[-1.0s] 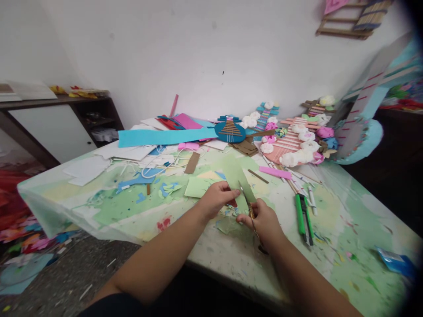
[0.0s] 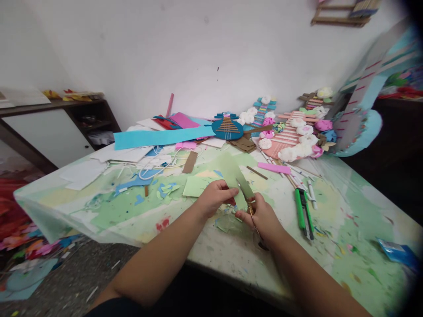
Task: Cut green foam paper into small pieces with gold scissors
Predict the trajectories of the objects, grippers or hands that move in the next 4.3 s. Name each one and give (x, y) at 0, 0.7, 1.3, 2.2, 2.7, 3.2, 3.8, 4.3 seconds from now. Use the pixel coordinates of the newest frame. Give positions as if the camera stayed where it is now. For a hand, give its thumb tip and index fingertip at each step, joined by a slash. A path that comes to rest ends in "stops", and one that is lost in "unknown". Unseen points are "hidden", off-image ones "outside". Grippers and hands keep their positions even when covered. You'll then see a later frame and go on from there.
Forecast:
gold scissors: (251, 208) (252, 208) (259, 201) (270, 192) (255, 203) stops
light green foam sheet: (233, 175) (233, 173) (218, 168) (235, 181) (220, 167) (231, 175) stops
left hand: (239, 190)/(240, 191) (240, 189)/(238, 191) (227, 177)/(226, 179) (240, 188)/(240, 192) (224, 174)/(224, 176) (237, 183)/(235, 185) (234, 182)/(232, 184) (238, 184)/(237, 186)
right hand: (236, 212)/(247, 202) (237, 212)/(250, 199) (247, 204)/(253, 200) (256, 193)/(259, 188) (243, 200)/(247, 200) (242, 202)/(243, 199) stops

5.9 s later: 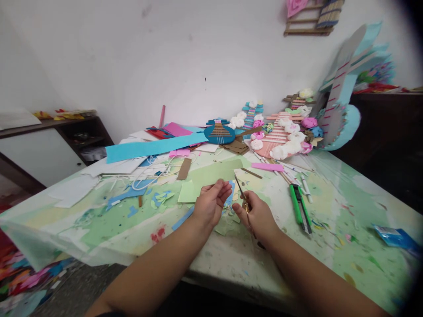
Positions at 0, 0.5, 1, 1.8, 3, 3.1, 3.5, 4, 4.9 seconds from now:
light green foam sheet: (215, 172) (217, 174) (220, 175) (223, 179) (224, 181) (224, 181) (221, 178) (220, 176) (222, 179)
left hand: (222, 180)/(222, 182) (223, 182)/(224, 184) (225, 184)/(225, 186) (234, 189)/(232, 192) (235, 190)/(235, 194) (234, 189)/(234, 194) (232, 187)/(229, 191) (228, 184)/(229, 190) (234, 191)/(234, 194)

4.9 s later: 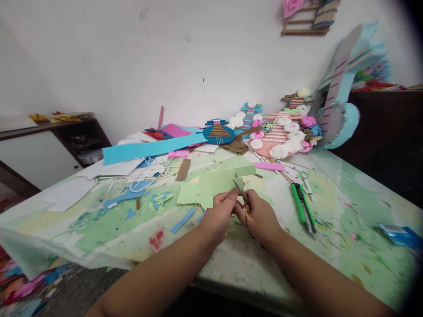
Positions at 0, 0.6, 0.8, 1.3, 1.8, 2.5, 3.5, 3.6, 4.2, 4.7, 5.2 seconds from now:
gold scissors: (245, 198) (254, 194) (251, 196) (249, 202) (249, 203) (252, 202) (253, 200) (253, 200) (251, 200) stops
light green foam sheet: (222, 179) (232, 171) (229, 173) (230, 171) (233, 173) (229, 170) (230, 172) (230, 173) (229, 172) (232, 173) (231, 176)
left hand: (235, 191)/(236, 194) (215, 181)/(222, 177) (223, 180)/(221, 180) (225, 181)/(223, 180) (224, 182)/(223, 182) (218, 178)/(215, 180) (220, 180)/(215, 181) (220, 180)/(216, 181) (219, 179)/(215, 181) (223, 182)/(222, 184) (224, 183)/(223, 184)
right hand: (235, 205)/(242, 202) (241, 197)/(249, 197) (239, 199)/(247, 198) (235, 205)/(241, 202) (235, 207)/(241, 204) (238, 205)/(244, 203) (239, 205)/(245, 200) (240, 205)/(245, 200) (239, 208)/(242, 203) stops

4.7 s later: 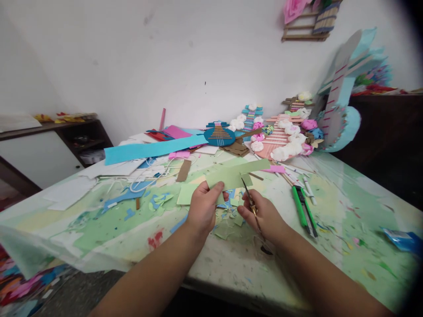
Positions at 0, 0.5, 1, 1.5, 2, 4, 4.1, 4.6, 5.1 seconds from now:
gold scissors: (252, 203) (250, 204) (250, 201) (251, 199) (252, 198) (279, 196) (277, 195) (267, 189) (261, 187)
light green foam sheet: (233, 174) (230, 177) (229, 178) (230, 176) (234, 176) (199, 189) (192, 187) stops
left hand: (223, 183)/(222, 185) (224, 184)/(223, 185) (226, 184)/(225, 185) (226, 184)/(224, 184) (229, 186)/(227, 184) (185, 175)/(177, 174) (184, 171)/(168, 166) (238, 205)/(234, 201) (234, 198)/(238, 194)
right hand: (238, 207)/(244, 204) (237, 208)/(244, 205) (239, 203)/(247, 206) (239, 202)/(248, 205) (241, 199)/(253, 201) (262, 191)/(268, 187) (263, 190)/(268, 188) (257, 194)/(266, 184) (254, 198)/(262, 179)

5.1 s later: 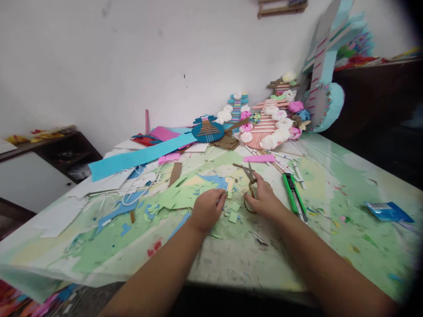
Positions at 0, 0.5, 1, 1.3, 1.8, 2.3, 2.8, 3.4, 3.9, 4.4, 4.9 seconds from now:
small green foam piece: (221, 199) (226, 196) (227, 199) (230, 199) (232, 202) (232, 202) (232, 200) stops
left hand: (226, 197)/(229, 193) (225, 192)/(224, 194) (227, 191)/(224, 195) (231, 195)/(228, 198) (232, 197)/(229, 199) (231, 198)/(229, 199) (233, 200)/(232, 201) (233, 199)/(236, 200) (231, 198)/(231, 194) (232, 199)/(232, 203) (230, 196)/(230, 200)
right hand: (247, 194)/(252, 173) (250, 192)/(249, 189) (236, 207)/(228, 199) (238, 204)/(230, 202) (236, 207)/(230, 203) (237, 203)/(235, 204) (234, 198)/(237, 197) (234, 199)/(238, 197) (237, 194)/(236, 196) (236, 199)/(237, 204) (235, 198)/(236, 202)

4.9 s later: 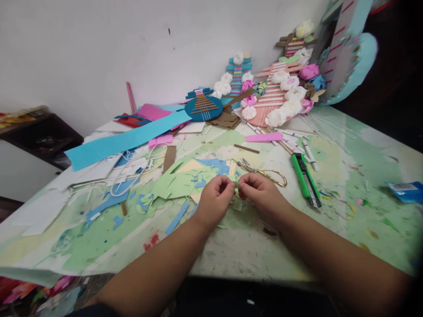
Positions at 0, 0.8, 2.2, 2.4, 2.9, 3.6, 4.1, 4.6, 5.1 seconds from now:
left hand: (234, 184)/(233, 188) (232, 184)/(231, 186) (231, 181)/(225, 179) (232, 182)/(225, 176) (232, 181)/(225, 174) (233, 181)/(224, 172) (232, 181)/(227, 176) (235, 186)/(231, 177) (234, 185)/(230, 188)

